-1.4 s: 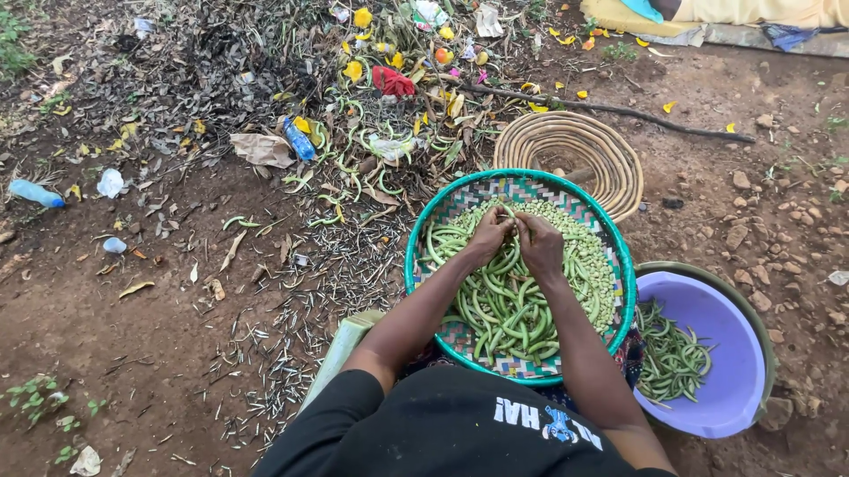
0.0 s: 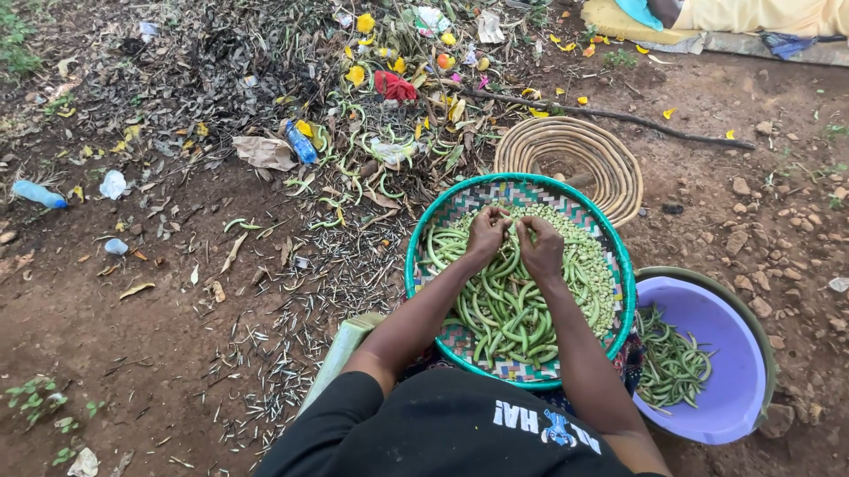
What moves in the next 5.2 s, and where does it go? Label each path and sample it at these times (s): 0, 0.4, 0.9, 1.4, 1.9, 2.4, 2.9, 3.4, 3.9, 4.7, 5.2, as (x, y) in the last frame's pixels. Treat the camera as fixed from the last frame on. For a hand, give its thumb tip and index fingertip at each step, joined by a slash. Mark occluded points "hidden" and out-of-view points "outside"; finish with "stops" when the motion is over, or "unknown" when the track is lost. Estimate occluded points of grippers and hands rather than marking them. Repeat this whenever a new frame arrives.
green bean pod: (511, 220) (514, 220) (516, 232) (517, 226) (523, 217) (530, 224) hidden hidden hidden hidden hidden
green bean pod: hidden hidden hidden hidden hidden hidden hidden (512, 231) (495, 217) (501, 223) (503, 219)
left hand: (518, 213)/(512, 220) (513, 215)/(508, 222) (514, 216)/(513, 219) (517, 218)/(522, 222) (513, 216)/(517, 206) (516, 221)/(518, 209) (538, 259)/(531, 240) (520, 232)/(521, 236) (504, 199)/(499, 198) stops
right hand: (519, 223)/(520, 224) (520, 223)/(519, 223) (520, 223)/(517, 226) (521, 223)/(519, 225) (531, 214)/(530, 206) (538, 212)/(537, 216) unknown

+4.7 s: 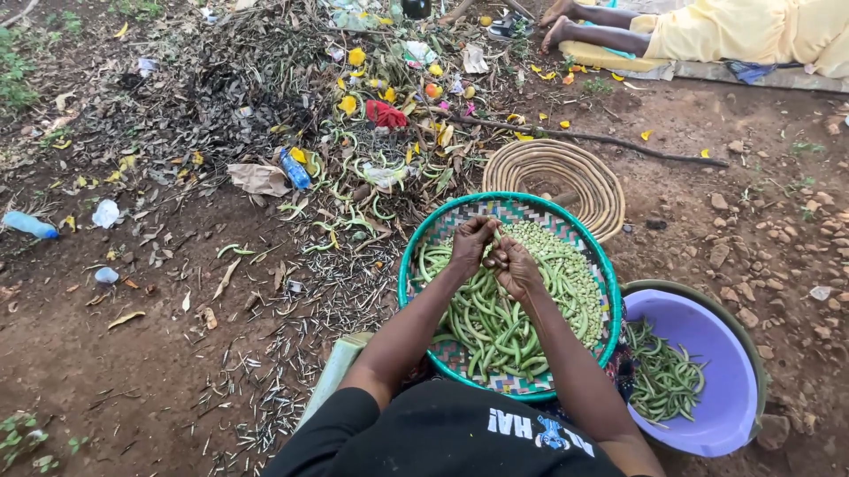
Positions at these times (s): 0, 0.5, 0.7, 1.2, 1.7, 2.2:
green bean pod: (495, 241) (496, 237) (497, 235) (499, 236) (508, 238) (526, 219)
left hand: (494, 220)/(496, 222) (491, 218)/(491, 219) (496, 219)/(496, 219) (503, 229)/(499, 232) (497, 235)/(500, 232) (509, 243)/(511, 238)
right hand: (504, 233)/(496, 242) (505, 232)/(499, 240) (494, 239)/(494, 240) (495, 240)/(496, 243) (505, 235)/(512, 236) (519, 233)/(518, 225)

